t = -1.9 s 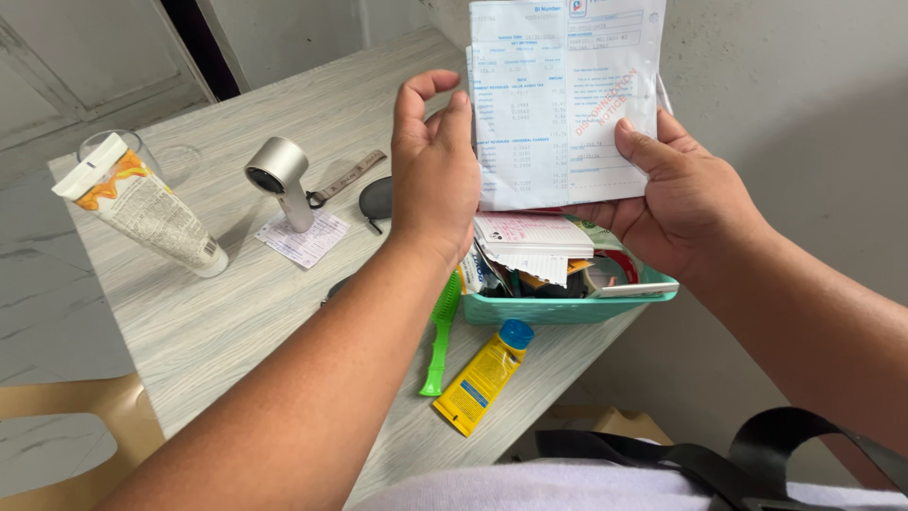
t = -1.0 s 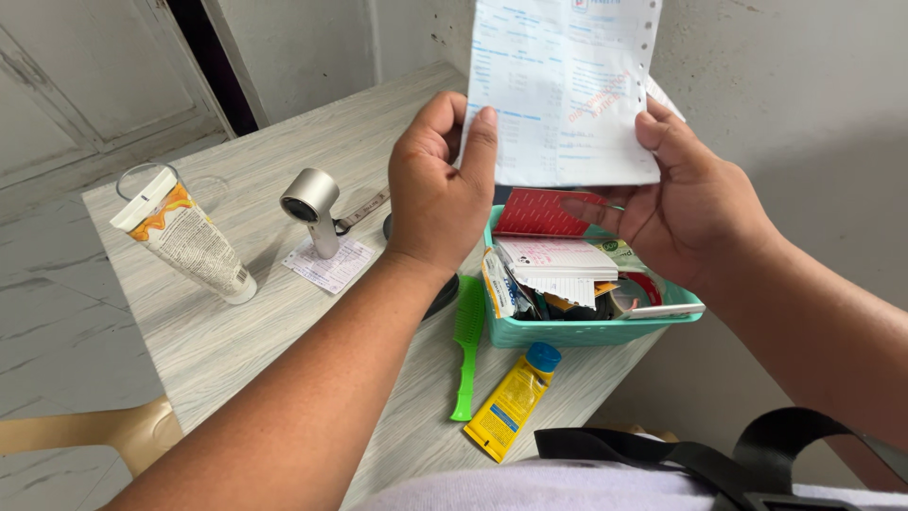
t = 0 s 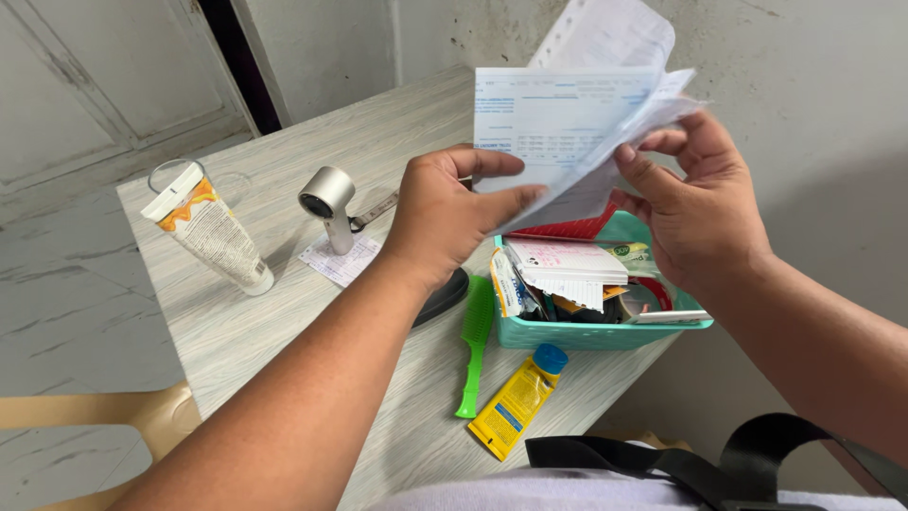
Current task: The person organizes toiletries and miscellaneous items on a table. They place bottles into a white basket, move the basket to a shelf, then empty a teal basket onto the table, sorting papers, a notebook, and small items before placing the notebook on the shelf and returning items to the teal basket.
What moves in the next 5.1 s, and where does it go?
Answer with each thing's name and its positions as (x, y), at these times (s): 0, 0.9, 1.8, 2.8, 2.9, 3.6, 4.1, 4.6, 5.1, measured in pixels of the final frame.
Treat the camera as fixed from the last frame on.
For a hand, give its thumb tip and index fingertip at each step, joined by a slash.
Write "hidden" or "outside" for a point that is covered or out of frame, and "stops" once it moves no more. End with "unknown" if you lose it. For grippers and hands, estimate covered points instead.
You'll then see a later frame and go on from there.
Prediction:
folded paper bills: (575, 135) (528, 190) (346, 250) (315, 299) stops
red spiral notebook: (565, 258) hidden (529, 147) (567, 79) (533, 92) (465, 179) (408, 178) (237, 207) (310, 231)
pink ruler: hidden hidden hidden (534, 180) (495, 205) (461, 299) (427, 281) (394, 265) (392, 241)
left hand: (538, 192)/(525, 166) (502, 186)/(512, 191) (324, 276)/(315, 251) (435, 179)/(401, 145) (501, 161)/(442, 125) (454, 176)/(474, 224) (344, 189)/(437, 195) (201, 226)/(293, 206) (290, 240)/(354, 270)
right hand: (625, 153)/(642, 125) (563, 162)/(548, 177) (563, 169)/(555, 136) (606, 38)/(617, 22) (579, 58)/(580, 52) (493, 173)/(487, 203) (473, 302)/(434, 229) (486, 316)/(471, 298) (463, 283)/(458, 243)

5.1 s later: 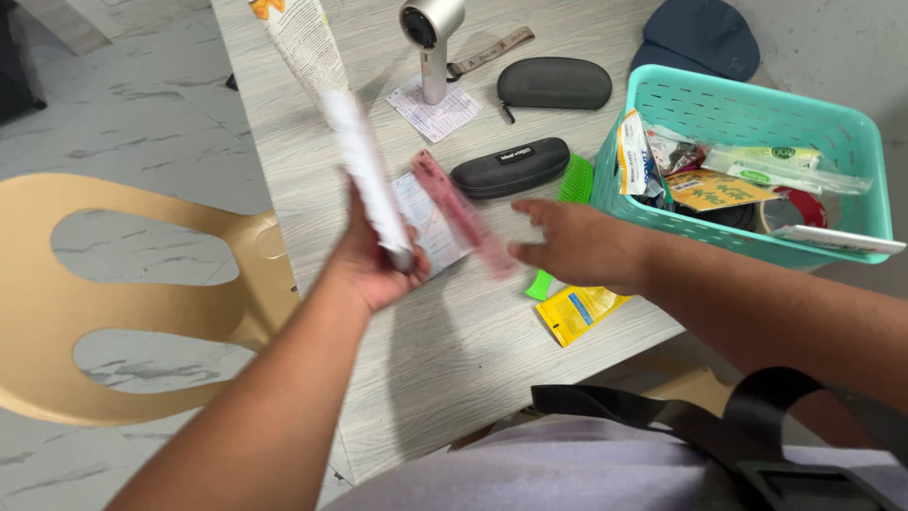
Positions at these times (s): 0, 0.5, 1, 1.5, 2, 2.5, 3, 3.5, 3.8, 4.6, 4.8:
red spiral notebook: (369, 177) (476, 260) (491, 260) stops
pink ruler: (463, 213) (406, 177) stops
blue and yellow Royu packets: (636, 153) (636, 153) (590, 129) (662, 63) (701, 77) (422, 176) (364, 191) stops
flower seed packet: hidden hidden (701, 99) (658, 109) stops
clear packet with red print: (677, 153) (677, 153) (677, 153) (677, 153) (677, 153) (677, 153) (677, 153) hidden hidden (502, 81) (460, 113)
yellow-orange card packet: (718, 190) (718, 190) (718, 190) (718, 190) (718, 190) (718, 190) (718, 190) (718, 190) (718, 190) (649, 140) (625, 145)
left hand: (343, 173)/(404, 215) (477, 286)/(425, 239) (591, 168)/(560, 160) (625, 50)/(616, 46) outside/(642, 41) (434, 180)/(419, 180) (438, 160)/(397, 117) (574, 152)/(575, 129) (546, 169)/(547, 129) (469, 128)/(454, 111) (440, 167)/(420, 150)
right hand: (519, 254)/(521, 206) (627, 205)/(640, 155) (730, 104)/(725, 116) (659, 190)/(696, 94) (696, 76)/(619, 98) (620, 134)/(586, 135) (576, 230)/(562, 224) (653, 213)/(653, 196) (658, 223)/(651, 198) (657, 213)/(624, 158) (649, 209)/(609, 164)

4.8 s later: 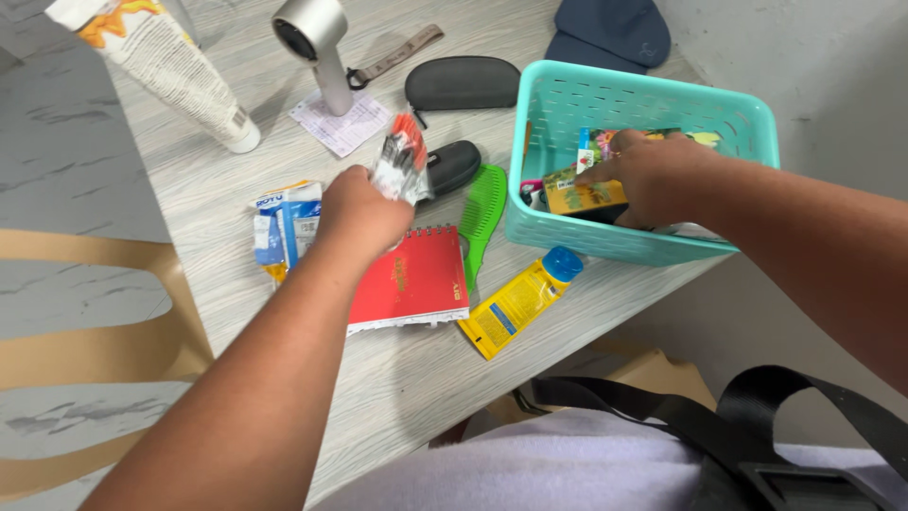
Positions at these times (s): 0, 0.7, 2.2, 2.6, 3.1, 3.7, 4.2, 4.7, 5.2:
clear packet with red print: (402, 163) hidden (476, 261) stops
yellow-orange card packet: (582, 192) (618, 150) (418, 158) (418, 170) (453, 165) stops
masking tape roll: hidden (666, 189) (420, 201) (421, 211) (455, 180) stops
white and green Flexoffice packet: (740, 312) (740, 312) (740, 312) (740, 312) (776, 212) (540, 147) (487, 208) (538, 188) (538, 188)
small clear plastic box: hidden hidden hidden (696, 223) hidden hidden hidden (638, 135) (490, 149)
black charger with cable: hidden hidden hidden hidden hidden hidden hidden (699, 208) (718, 183)
clear zip bag with green label: (742, 155) (742, 155) (742, 155) (742, 155) (742, 155) (742, 155) (742, 155) (705, 160) (689, 163)
left hand: (399, 205)/(378, 188) (467, 203)/(418, 125) (442, 218)/(385, 147) (445, 222)/(372, 165) (652, 177)/(646, 132) (520, 145)/(472, 112) (471, 194)/(417, 155) (655, 195)/(638, 67) (517, 158)/(449, 133)
right hand: (623, 233)/(578, 186) (647, 144)/(648, 130) (515, 170)/(513, 137) (740, 172)/(751, 155) (761, 209)/(769, 201) (678, 252)/(708, 204) (671, 255)/(703, 174) (677, 106)/(667, 78) (711, 226)/(694, 146)

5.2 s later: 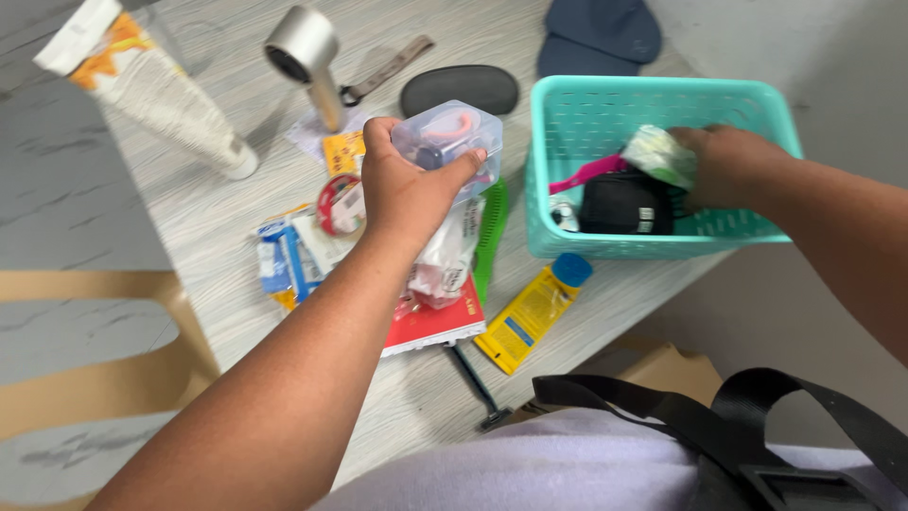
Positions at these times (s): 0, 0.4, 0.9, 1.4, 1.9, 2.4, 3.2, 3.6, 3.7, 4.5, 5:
small clear plastic box: (448, 146) (407, 150) (369, 155) (378, 159) (428, 151) (438, 134) (411, 149) stops
black charger with cable: (687, 179) (702, 159) (718, 138) (621, 53) (517, 176) (470, 212) stops
clear zip bag with green label: (660, 155) (676, 152) (788, 79) (722, 4) (536, 124) (465, 88) stops
small black pouch: (626, 206) (626, 206) (626, 206) (626, 206) (626, 206) (626, 206) (699, 178) (635, 205) (647, 219) (631, 210) (639, 177)
pink comb and small blue box bunch: (587, 173) (587, 173) (587, 173) (587, 173) (587, 173) (587, 173) (587, 173) (587, 173) (667, 202) (645, 182) (644, 187)
left hand: (479, 155)/(406, 128) (442, 181)/(366, 141) (402, 169)/(332, 160) (402, 179)/(325, 145) (444, 174)/(383, 124) (448, 166)/(393, 105) (641, 239)/(650, 129) (598, 153)/(598, 154) (603, 170)/(606, 171) (576, 228)/(622, 177) (579, 222)/(617, 135)
right hand: (689, 215)/(672, 131) (709, 196)/(711, 152) (784, 143)/(794, 97) (639, 80)/(631, 44) (558, 187)/(552, 74) (702, 204)/(708, 159) (662, 180)/(689, 157) (656, 165)/(637, 166) (643, 187)/(623, 178) (641, 203)/(635, 204) (648, 185)/(636, 165)

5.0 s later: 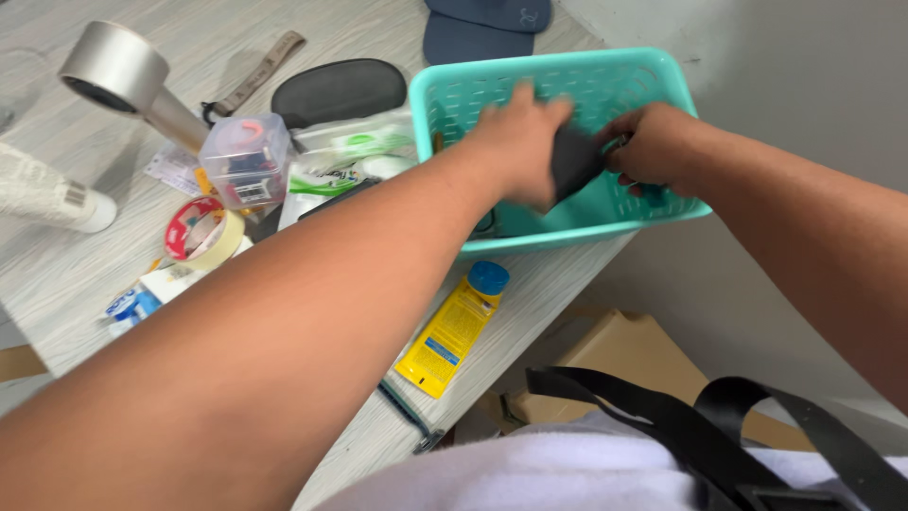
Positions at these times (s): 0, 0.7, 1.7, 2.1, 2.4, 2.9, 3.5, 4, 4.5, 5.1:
small black pouch: (573, 160) (459, 78) (399, 106) stops
pink comb and small blue box bunch: (584, 171) (582, 177) (570, 186) (592, 163) (643, 77) (389, 165) (304, 172) stops
photo card and light blue trinket bunch: hidden (536, 183) hidden hidden (564, 53) (403, 118) (399, 159) (392, 219) stops
colorful picture card case: hidden hidden hidden hidden hidden hidden hidden hidden (519, 101) (461, 168)
black and orange pens: hidden hidden hidden hidden hidden hidden hidden (510, 153) (538, 175) (626, 149)
left hand: (534, 210)/(565, 116) (455, 120)/(425, 31) (513, 223)/(524, 192) (536, 169)/(553, 152) (549, 67)/(534, 42) (419, 97)/(388, 86) (500, 129)/(509, 128) (515, 245)/(537, 235) (503, 81)/(495, 65) (422, 163)/(436, 161)
right hand: (604, 165)/(593, 146) (568, 161)/(585, 168) (568, 230)/(592, 203) (587, 182)/(587, 142) (678, 99)/(692, 66) (433, 107)/(443, 117) (564, 104)/(577, 128) (586, 285)/(580, 274) (561, 209)/(560, 209) (608, 141)/(614, 156)

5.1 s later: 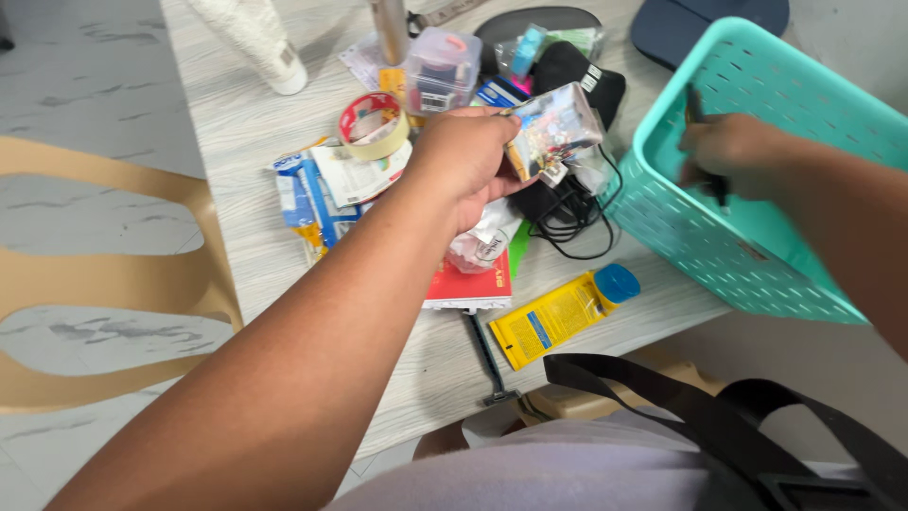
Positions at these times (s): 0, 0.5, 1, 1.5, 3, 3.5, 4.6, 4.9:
folded paper bills: hidden (362, 304) (362, 304) (432, 285) (420, 323) (420, 323) hidden hidden
red spiral notebook: (468, 281) (468, 281) (468, 281) (468, 281) (507, 312) (649, 237) hidden hidden
colorful picture card case: (553, 131) (398, 178) (388, 235) hidden hidden hidden hidden hidden
black and orange pens: (704, 145) (580, 87) (585, 108) (591, 131) hidden hidden hidden hidden
left hand: (518, 119)/(528, 122) (362, 163)/(364, 170) (369, 222)/(370, 224) (427, 323)/(433, 321) (531, 239)/(556, 226) (550, 239)/(511, 220) unknown
right hand: (681, 139)/(682, 156) (567, 107)/(566, 80) (557, 240)/(548, 173) (603, 315)/(591, 261) (552, 270)/(565, 190) (708, 248)/(682, 184) unknown

